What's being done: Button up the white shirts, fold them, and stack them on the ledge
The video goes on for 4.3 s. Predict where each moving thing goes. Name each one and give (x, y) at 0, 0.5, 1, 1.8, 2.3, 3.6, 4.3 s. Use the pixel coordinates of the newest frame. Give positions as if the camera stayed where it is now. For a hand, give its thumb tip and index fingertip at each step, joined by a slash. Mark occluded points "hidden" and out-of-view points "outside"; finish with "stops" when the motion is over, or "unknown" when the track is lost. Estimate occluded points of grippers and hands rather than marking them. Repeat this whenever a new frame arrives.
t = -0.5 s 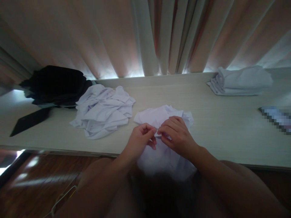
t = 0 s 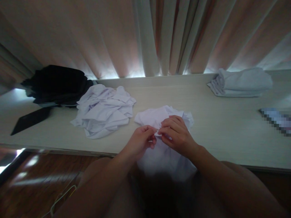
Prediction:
white collared long-sleeve shirt: (164, 150) (164, 149) (166, 149) (169, 149) (168, 151) (170, 144) (169, 145)
left hand: (158, 129)/(155, 134) (160, 132)/(160, 133) (158, 133)/(158, 138) (163, 132)/(163, 137) (161, 139)/(157, 141) (132, 118)/(131, 119) (171, 133)/(166, 126)
right hand: (162, 134)/(160, 134) (164, 133)/(162, 134) (160, 134)/(159, 133) (161, 135)/(162, 132) (162, 137)/(164, 137) (193, 150)/(201, 151) (169, 127)/(167, 133)

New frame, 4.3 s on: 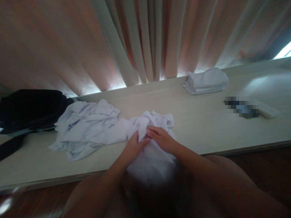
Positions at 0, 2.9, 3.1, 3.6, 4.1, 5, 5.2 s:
white collared long-sleeve shirt: (149, 150) (135, 149) (137, 146) (140, 145) (140, 143) (138, 144) (139, 145)
left hand: (149, 137)/(147, 132) (134, 122)/(139, 129) (132, 123)/(137, 127) (143, 127)/(144, 129) (137, 124)/(139, 127) (143, 129)/(144, 130) (143, 129)/(144, 129)
right hand: (146, 132)/(146, 138) (133, 145)/(132, 139) (138, 133)/(137, 128) (144, 125)/(144, 123) (147, 126)/(142, 125) (143, 129)/(143, 128) (143, 129)/(145, 128)

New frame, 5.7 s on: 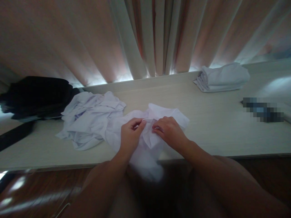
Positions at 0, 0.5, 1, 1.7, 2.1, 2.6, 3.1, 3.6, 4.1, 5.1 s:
left hand: (146, 122)/(148, 122) (152, 126)/(153, 126) (153, 126)/(155, 127) (153, 126)/(156, 127) (154, 126)/(158, 127) (154, 128)/(155, 127) (154, 127)/(153, 129) (151, 125)/(153, 130) (153, 130)/(153, 131) (152, 132)/(152, 134)
right hand: (153, 131)/(154, 129) (153, 127)/(155, 127) (154, 128)/(156, 127) (154, 127)/(157, 124) (154, 126)/(159, 125) (152, 129)/(158, 127) (153, 128)/(158, 127) (153, 131)/(157, 129) (152, 134)/(155, 131) (153, 135)/(154, 134)

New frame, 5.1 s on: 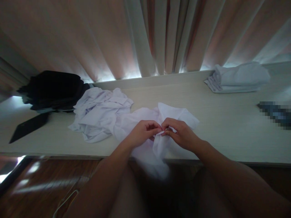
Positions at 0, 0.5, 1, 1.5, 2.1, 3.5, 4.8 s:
left hand: (162, 130)/(161, 132) (164, 130)/(163, 131) (164, 128)/(163, 131) (164, 126)/(161, 129) (162, 125)/(159, 129) (162, 129)/(163, 132) (149, 132)/(145, 121)
right hand: (162, 133)/(164, 133) (165, 130)/(163, 130) (165, 129)/(164, 131) (166, 127)/(162, 129) (165, 127)/(161, 129) (162, 131)/(161, 133) (180, 156)/(172, 153)

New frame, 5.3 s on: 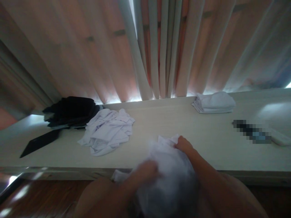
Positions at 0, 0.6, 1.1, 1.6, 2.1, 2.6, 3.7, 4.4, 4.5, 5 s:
white collared long-sleeve shirt: (166, 176) (174, 175) (169, 206) outside outside (140, 209) (171, 176) (157, 171) (160, 168) (157, 163)
left hand: (161, 171)/(156, 168) (156, 155)/(153, 157) (138, 165)/(140, 148) (150, 215)/(144, 192) (150, 210)/(138, 190) (131, 175)/(125, 162) (127, 142)/(125, 140) (111, 132)/(110, 131) (106, 123)/(111, 121) (107, 120)/(109, 121)
right hand: (174, 145)/(176, 141) (180, 141)/(179, 139) (198, 169)/(185, 171) (191, 202)/outside outside/(186, 182) (174, 181)/(171, 178) (202, 132)/(190, 108) (193, 129)/(197, 131) (197, 116)/(200, 124) (201, 106)/(198, 110)

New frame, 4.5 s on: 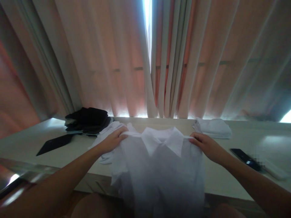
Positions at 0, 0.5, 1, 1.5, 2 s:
white collared long-sleeve shirt: (161, 173) (159, 171) (163, 170) (164, 160) (161, 156)
left hand: (127, 134)/(129, 133) (125, 132)/(125, 133) (123, 129)/(124, 130) (122, 130)/(118, 133) (143, 129)/(142, 129)
right hand: (189, 138)/(192, 144) (193, 131)/(191, 134) (200, 132)/(202, 131) (204, 128)/(208, 127) (177, 131)/(179, 133)

